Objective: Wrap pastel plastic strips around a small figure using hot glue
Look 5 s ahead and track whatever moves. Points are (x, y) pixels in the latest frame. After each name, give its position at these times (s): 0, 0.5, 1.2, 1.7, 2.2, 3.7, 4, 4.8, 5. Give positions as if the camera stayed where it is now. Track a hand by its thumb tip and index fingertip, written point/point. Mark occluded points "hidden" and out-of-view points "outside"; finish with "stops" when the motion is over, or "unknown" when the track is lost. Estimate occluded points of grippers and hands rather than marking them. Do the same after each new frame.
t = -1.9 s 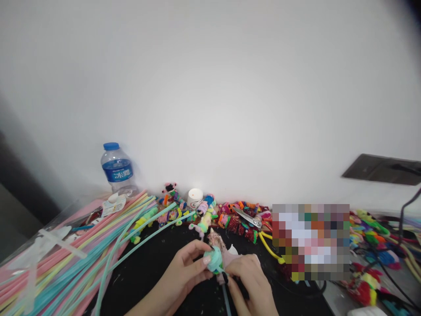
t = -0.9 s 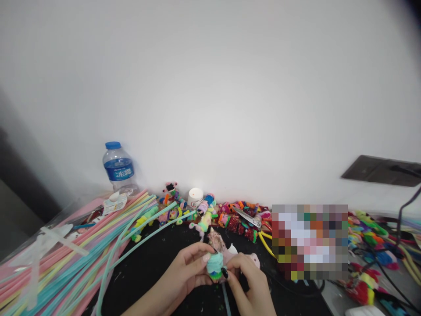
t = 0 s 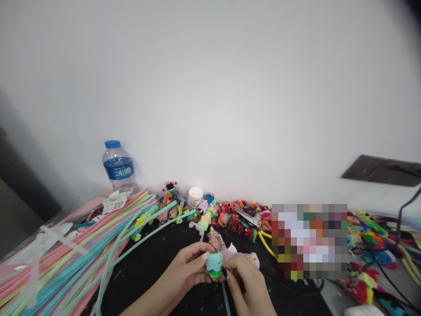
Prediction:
small mint and green pipe-cleaner figure: (214, 265) (215, 265) (214, 263) (213, 264) (214, 264) (201, 234) stops
pink hot glue gun: (228, 254) (228, 254) (228, 254) (228, 254) (228, 254) (238, 252) (236, 256) stops
left hand: (211, 253)/(215, 253) (211, 253)/(214, 253) (211, 253)/(214, 255) (210, 253)/(215, 255) (217, 275)/(216, 256) (196, 236)/(197, 222) (199, 239)/(199, 223) stops
right hand: (230, 271)/(224, 275) (230, 271)/(225, 278) (228, 273)/(222, 279) (229, 274)/(223, 282) (228, 273)/(224, 282) (238, 257)/(232, 249) (233, 263)/(236, 270) (233, 265)/(239, 274) (233, 265)/(240, 274)

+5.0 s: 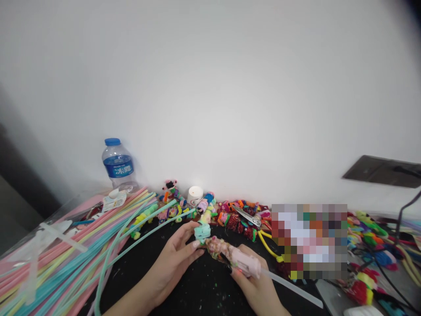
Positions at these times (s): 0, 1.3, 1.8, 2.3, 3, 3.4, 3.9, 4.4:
small mint and green pipe-cleaner figure: (203, 233) (195, 227) (218, 266) (221, 268) (219, 271) stops
pink hot glue gun: (236, 257) (220, 256) (225, 253) stops
left hand: (199, 240)/(199, 224) (192, 230)/(190, 217) (215, 270)/(218, 255) (217, 273)/(219, 258) (216, 278)/(216, 260) stops
right hand: (232, 264)/(239, 274) (238, 268)/(229, 242) (223, 275)/(220, 250) (224, 273)/(221, 255) (224, 277)/(221, 259) stops

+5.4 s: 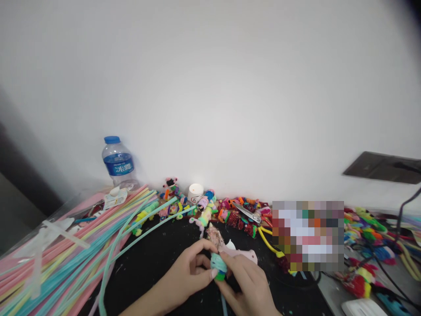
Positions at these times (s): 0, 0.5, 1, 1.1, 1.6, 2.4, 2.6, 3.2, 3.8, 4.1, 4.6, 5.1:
small mint and green pipe-cleaner figure: (218, 266) (218, 265) (217, 263) (217, 263) (210, 248) (197, 229) stops
pink hot glue gun: (226, 249) (226, 249) (226, 249) (226, 249) (222, 254) (239, 239) (242, 236) (236, 233) (235, 229) (234, 229) (238, 230) (234, 230)
left hand: (219, 273)/(218, 256) (217, 271)/(217, 255) (216, 267)/(217, 252) (216, 268)/(216, 252) (210, 251)/(208, 240) (197, 231)/(194, 224) (198, 232)/(196, 225) stops
right hand: (223, 273)/(219, 256) (221, 273)/(221, 251) (223, 272)/(220, 253) (223, 272)/(220, 253) (236, 267)/(226, 242) (240, 243)/(240, 249) (245, 241)/(242, 243) (242, 241)/(239, 236) (240, 240)/(240, 242) (239, 241)/(241, 247) (240, 240)/(244, 247) (240, 241)/(240, 244)

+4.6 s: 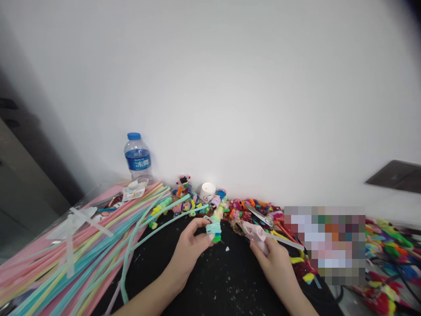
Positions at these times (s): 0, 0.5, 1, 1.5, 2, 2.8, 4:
pink hot glue gun: (251, 232) (247, 232) (251, 231) (251, 232) (250, 227) (250, 227) (259, 225)
right hand: (252, 242)/(256, 249) (252, 243)/(251, 246) (252, 241)/(255, 250) (253, 242)/(257, 252) (252, 238)/(254, 242) (252, 239)/(255, 247) (254, 230)/(263, 245)

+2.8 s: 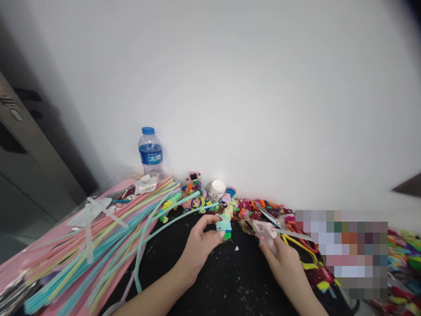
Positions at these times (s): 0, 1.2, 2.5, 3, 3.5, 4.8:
pink hot glue gun: (262, 229) (272, 227) (251, 224) (267, 224) (266, 228) (264, 229)
right hand: (263, 241)/(266, 249) (267, 233)/(276, 248) (251, 234)/(245, 223) (262, 232)/(262, 241) (265, 239)/(265, 235) (265, 240)/(265, 239)

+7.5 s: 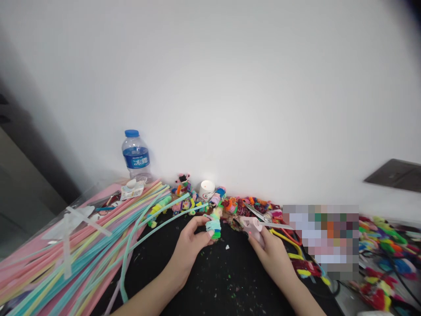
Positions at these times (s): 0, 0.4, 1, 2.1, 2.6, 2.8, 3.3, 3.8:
small mint and green pipe-cleaner figure: (213, 228) (213, 228) (214, 229) (230, 251) (230, 253) (230, 255) (218, 235) (204, 220)
pink hot glue gun: (249, 225) (248, 225) (252, 232) (254, 252) stops
left hand: (215, 230)/(212, 223) (215, 230)/(212, 223) (215, 230)/(213, 223) (230, 257)/(229, 242) (230, 257)/(229, 245) (229, 258)/(229, 246) (221, 238)/(216, 231) (204, 221)/(201, 215)
right hand: (251, 234)/(250, 230) (250, 236)/(248, 227) (258, 241)/(254, 233) (238, 262)/(233, 242) (237, 264)/(232, 245) (235, 265)/(231, 248) (245, 250)/(237, 238) (209, 206)/(202, 203)

